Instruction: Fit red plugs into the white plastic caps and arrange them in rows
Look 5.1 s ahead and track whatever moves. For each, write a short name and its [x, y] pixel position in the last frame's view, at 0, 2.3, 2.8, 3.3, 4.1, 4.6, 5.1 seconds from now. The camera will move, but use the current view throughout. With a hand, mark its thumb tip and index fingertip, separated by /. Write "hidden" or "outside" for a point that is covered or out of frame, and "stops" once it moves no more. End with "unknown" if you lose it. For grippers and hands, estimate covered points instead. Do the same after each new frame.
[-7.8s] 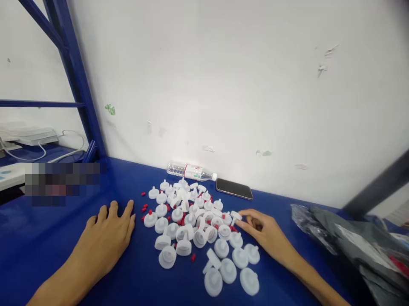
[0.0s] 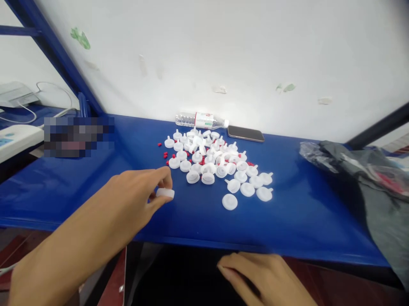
white plastic cap: [165, 194] [196, 203] [192, 200] [189, 199] [182, 202] stops
left hand: [172, 191]/[163, 195] [186, 206]/[204, 199] [184, 204]/[202, 189] [185, 205]/[202, 188] [147, 187]/[157, 168] [150, 185]/[156, 168] [157, 186]/[166, 169]

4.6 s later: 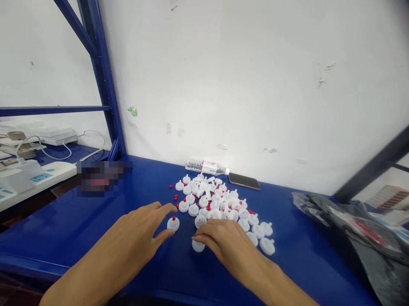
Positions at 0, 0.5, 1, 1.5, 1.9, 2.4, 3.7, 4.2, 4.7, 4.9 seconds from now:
white plastic cap: [173, 224] [173, 225] [142, 201] [136, 206] stops
white plastic cap: [198, 245] [196, 246] [186, 242] [147, 206] stops
white plastic cap: [201, 221] [201, 221] [201, 221] [201, 221] [201, 221] [200, 222] [188, 232] [194, 239] [198, 255] [197, 254]
white plastic cap: [232, 251] [232, 251] [232, 251] [232, 251] [232, 251] [224, 247] [222, 240] stops
small red plug: [174, 218] [174, 219] [139, 195] [138, 196] [136, 197] stops
small red plug: hidden hidden hidden hidden hidden hidden hidden [211, 222] [196, 248] [197, 246]
left hand: [168, 226]/[173, 209] [173, 228]/[181, 211] [145, 201]/[149, 192] [137, 210]/[146, 193] [151, 198]/[154, 188] [200, 227]/[204, 219] [183, 239]/[199, 221] [194, 246]/[205, 217] [194, 264]/[201, 228] [194, 264]/[200, 230]
right hand: [196, 236]/[196, 244] [196, 235]/[195, 240] [182, 233]/[186, 241] [140, 204]/[143, 203] [177, 188]/[180, 192] [228, 257]/[224, 246] [210, 220]/[209, 222] [209, 226]/[204, 226] [201, 249]/[191, 248] [201, 250]/[194, 251]

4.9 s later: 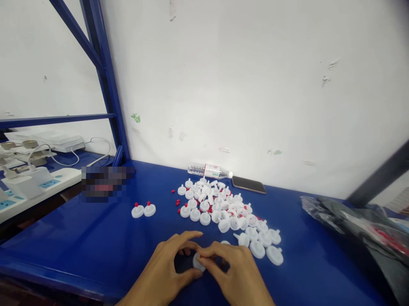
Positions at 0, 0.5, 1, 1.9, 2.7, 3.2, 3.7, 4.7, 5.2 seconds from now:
white plastic cap: [199, 262] [156, 243] [149, 241] [136, 239] stops
white plastic cap: [185, 212] [185, 212] [185, 212] [185, 212] [226, 267] [226, 276] [229, 276] [170, 231] [148, 226]
white plastic cap: [225, 243] [225, 243] [225, 243] [225, 243] [225, 243] [225, 243] [225, 243] [225, 243] [222, 256]
small red plug: [199, 254] [155, 235] [147, 233] [133, 229] stops
small red plug: hidden hidden hidden [181, 224] [181, 224] [178, 223] hidden hidden [146, 219]
left hand: [196, 274]/[202, 236] [158, 247]/[159, 225] [172, 220]/[174, 204] [185, 207]/[185, 206] [228, 253]/[229, 257] [175, 223]/[180, 219] [209, 235]/[212, 234] [170, 224]/[175, 227] [148, 218]/[154, 207]
right hand: [203, 258]/[196, 260] [208, 248]/[206, 232] [239, 261]/[230, 257] [244, 269]/[231, 268] [222, 279]/[219, 260] [221, 281]/[217, 265] [219, 281]/[223, 242] unknown

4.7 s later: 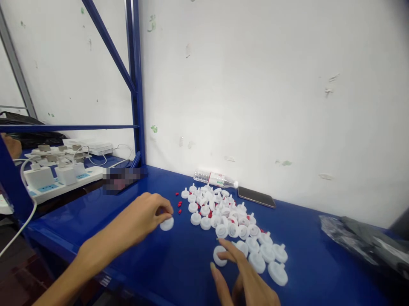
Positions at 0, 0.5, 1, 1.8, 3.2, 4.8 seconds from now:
white plastic cap: [167, 224] [150, 218] [156, 217] stops
white plastic cap: [220, 256] [215, 260] [213, 264] [210, 270] hidden [145, 214]
left hand: [168, 217]/[172, 221] [151, 211]/[158, 203] [180, 212]/[183, 219] [216, 256]/[218, 261] [156, 209]/[164, 203] [183, 210]/[190, 214]

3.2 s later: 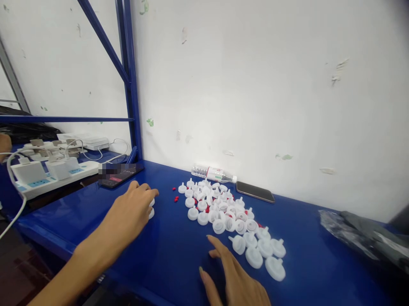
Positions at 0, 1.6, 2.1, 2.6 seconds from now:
white plastic cap: [192, 214] hidden [208, 267] [209, 271]
left hand: [150, 204]/[160, 198] [179, 205]/[187, 209] [213, 251]/[218, 254] [212, 265]/[224, 265]

